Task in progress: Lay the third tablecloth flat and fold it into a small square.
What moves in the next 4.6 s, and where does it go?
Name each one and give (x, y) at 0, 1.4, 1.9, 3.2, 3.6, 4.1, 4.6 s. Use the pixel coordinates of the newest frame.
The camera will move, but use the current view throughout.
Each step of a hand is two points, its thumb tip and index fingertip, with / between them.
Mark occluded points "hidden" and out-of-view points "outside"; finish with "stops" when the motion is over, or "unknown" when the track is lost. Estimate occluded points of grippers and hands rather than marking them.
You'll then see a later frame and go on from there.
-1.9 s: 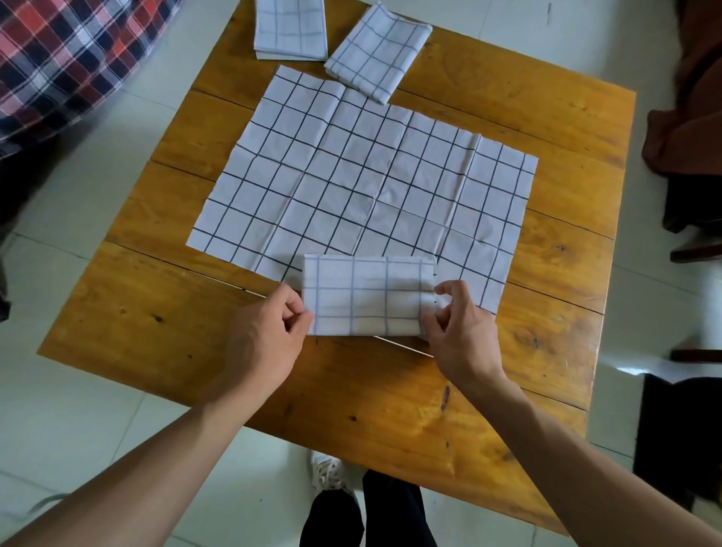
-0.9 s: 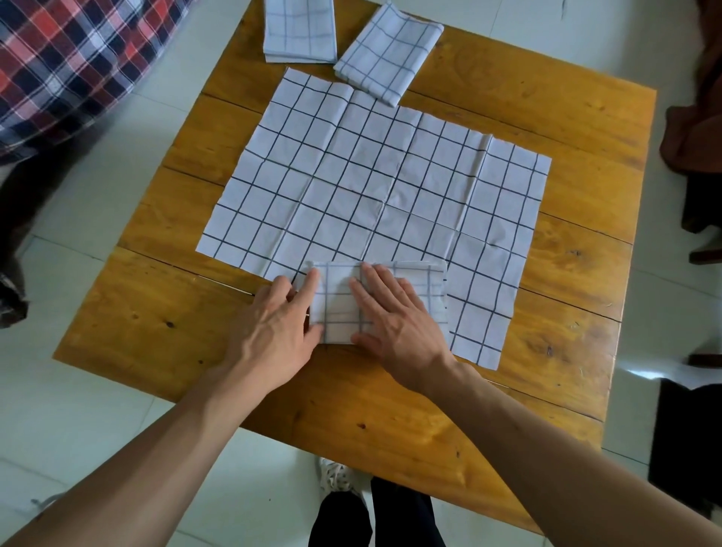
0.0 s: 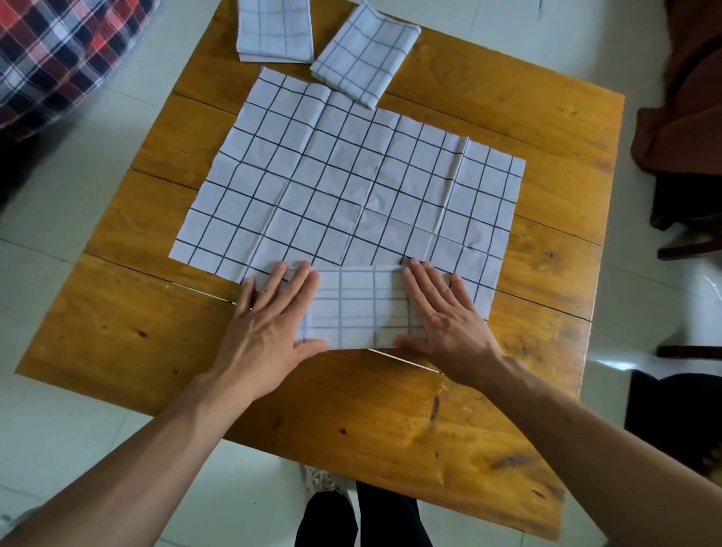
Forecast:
white checked cloth: (359, 307) (362, 300) (363, 291) hidden hidden hidden hidden
left hand: (328, 341)/(310, 269) (299, 342)/(337, 286) (348, 314)/(345, 304) unknown
right hand: (392, 334)/(408, 266) (383, 341)/(388, 276) (378, 317)/(376, 301) unknown

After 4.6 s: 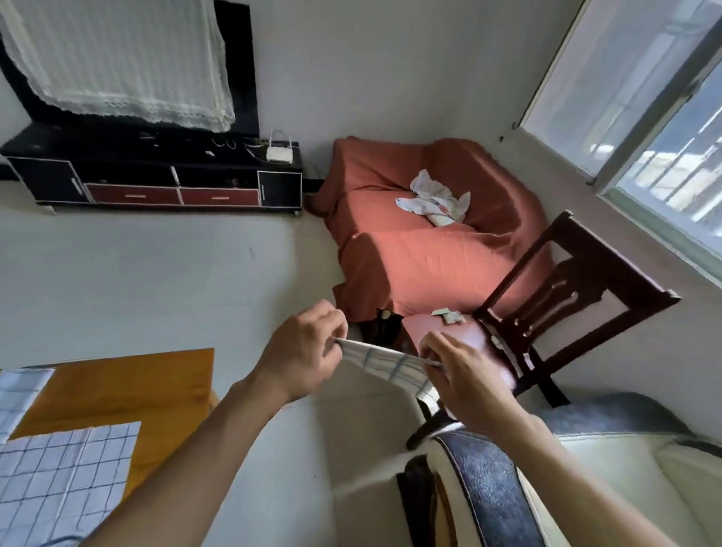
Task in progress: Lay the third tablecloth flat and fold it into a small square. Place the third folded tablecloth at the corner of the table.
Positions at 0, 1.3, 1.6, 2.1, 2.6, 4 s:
white checked cloth: (387, 368) (138, 316) (105, 338) (98, 379) (84, 395) (84, 395)
left hand: (332, 348)/(337, 343) (80, 331)/(81, 325) (35, 354)/(35, 350) (26, 401)/(22, 398) (3, 417)/outside outside
right hand: (422, 367)/(426, 362) (148, 262)/(146, 265) (103, 287)/(102, 289) (86, 336)/(85, 336) (72, 345)/(58, 343) outside

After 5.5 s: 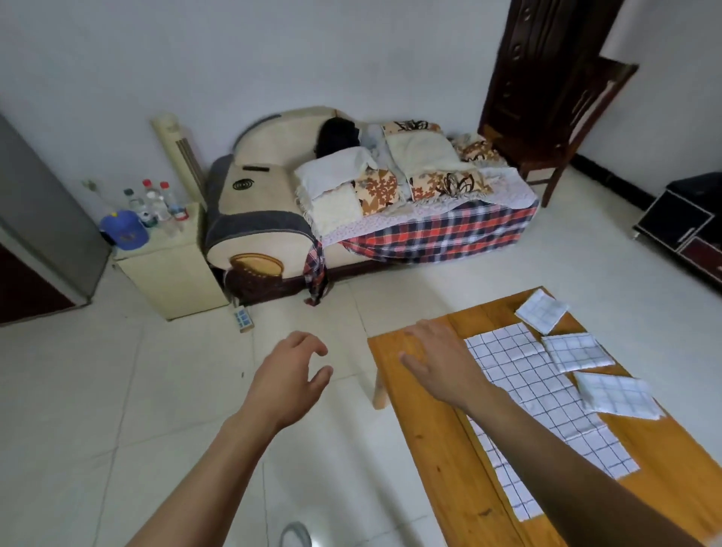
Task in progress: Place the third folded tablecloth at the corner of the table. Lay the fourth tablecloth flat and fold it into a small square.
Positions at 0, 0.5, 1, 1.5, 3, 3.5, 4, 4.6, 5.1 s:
white checked cloth: (541, 406) (541, 406) (541, 406) (541, 406) (510, 407) (485, 446) (466, 462) (467, 462) (488, 468)
left hand: (330, 365)/(326, 350) (388, 314)/(391, 307) (429, 299)/(432, 293) (438, 331)/(445, 328) (445, 384)/(451, 376) (414, 392)/(412, 392) (388, 404)/(398, 404) (439, 392)/(437, 389) (494, 391)/(487, 387)
right hand: (402, 351)/(405, 331) (461, 353)/(482, 338) (482, 352)/(501, 347) (463, 364)/(479, 363) (452, 398)/(456, 391) (437, 479)/(438, 475) (422, 533)/(429, 514) (473, 525)/(469, 525) (531, 513)/(529, 517)

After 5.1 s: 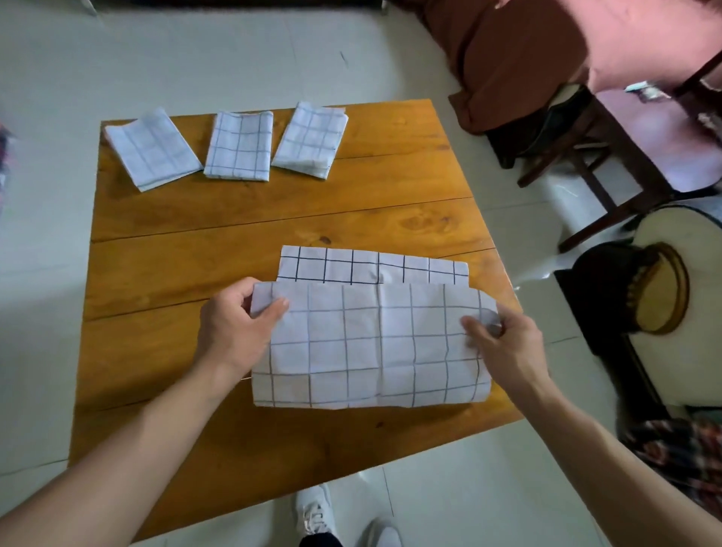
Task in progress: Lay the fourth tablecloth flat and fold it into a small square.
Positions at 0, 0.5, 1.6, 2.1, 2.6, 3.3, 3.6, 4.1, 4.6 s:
white checked cloth: (376, 338) (385, 311) (394, 295) (392, 300) (385, 293) (380, 281) (380, 281) (380, 278) (382, 276)
left hand: (287, 297)/(276, 308) (305, 313)/(294, 308) (297, 317)/(294, 318) (311, 318)/(304, 292) (297, 299)/(293, 289) (291, 273)/(284, 272) (291, 279)/(270, 274) (359, 351)/(361, 325) (362, 365)/(365, 326)
right hand: (466, 316)/(467, 321) (456, 283)/(459, 291) (492, 328)/(501, 342) (493, 305)/(506, 319) (478, 296)/(473, 292) (473, 277)/(478, 259) (475, 273)/(483, 263) (394, 334)/(390, 308) (395, 361)/(389, 320)

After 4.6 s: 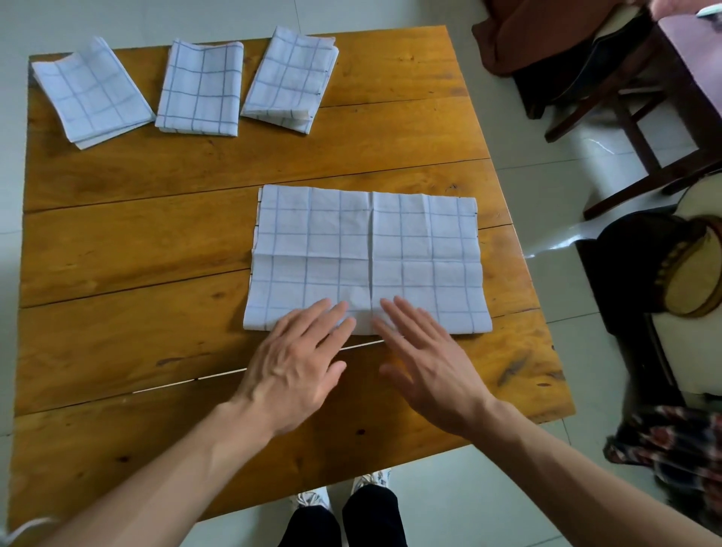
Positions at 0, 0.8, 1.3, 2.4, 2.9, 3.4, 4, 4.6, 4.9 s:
white checked cloth: (369, 259) (370, 261) (369, 265) (369, 260) (377, 269) (397, 278) (392, 302) (340, 309) (334, 315)
left hand: (342, 366)/(347, 319) (347, 379)/(351, 335) (277, 373)/(272, 330) (270, 325)/(278, 324) (341, 352)/(329, 344) (278, 333)/(293, 325) (269, 356)/(292, 350) (284, 418)/(292, 411) (281, 434)/(286, 426)
right hand: (381, 363)/(376, 314) (380, 380)/(387, 321) (440, 378)/(468, 326) (375, 342)/(389, 296) (366, 342)/(359, 326) (396, 362)/(390, 319) (415, 387)/(414, 339) (414, 357)/(409, 330) (396, 351)/(388, 314)

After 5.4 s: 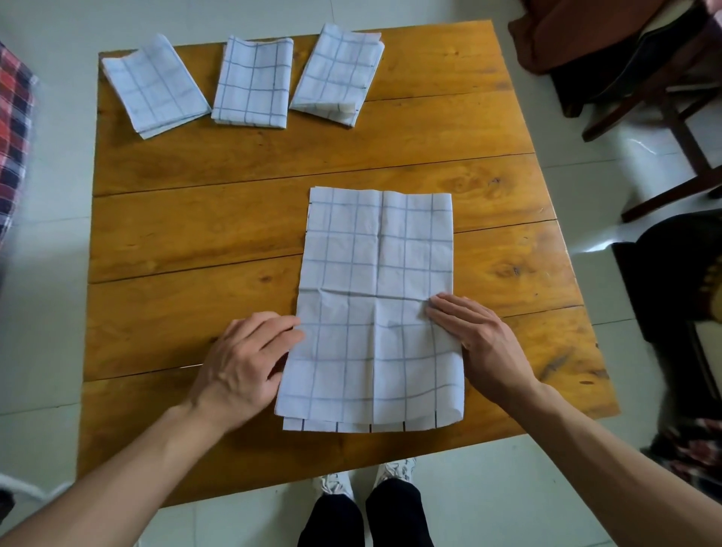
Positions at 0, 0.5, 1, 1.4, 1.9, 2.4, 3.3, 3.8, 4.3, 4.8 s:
white checked cloth: (376, 302) (381, 300) (383, 276) (384, 267) stops
left hand: (280, 376)/(297, 337) (304, 317)/(313, 317) (317, 306)/(310, 297) (314, 284)/(308, 301) (315, 290)/(308, 287) (316, 285)/(304, 282) (408, 309)/(411, 263) (336, 313)/(341, 271) (325, 327)/(338, 281) (300, 313)/(337, 289)
right hand: (436, 347)/(429, 309) (447, 329)/(441, 308) (464, 308)/(459, 311) (463, 293)/(463, 304) (460, 296)/(462, 301) (458, 292)/(464, 292) (411, 311)/(427, 234) (433, 322)/(432, 225) (473, 278)/(453, 214) (403, 318)/(403, 262)

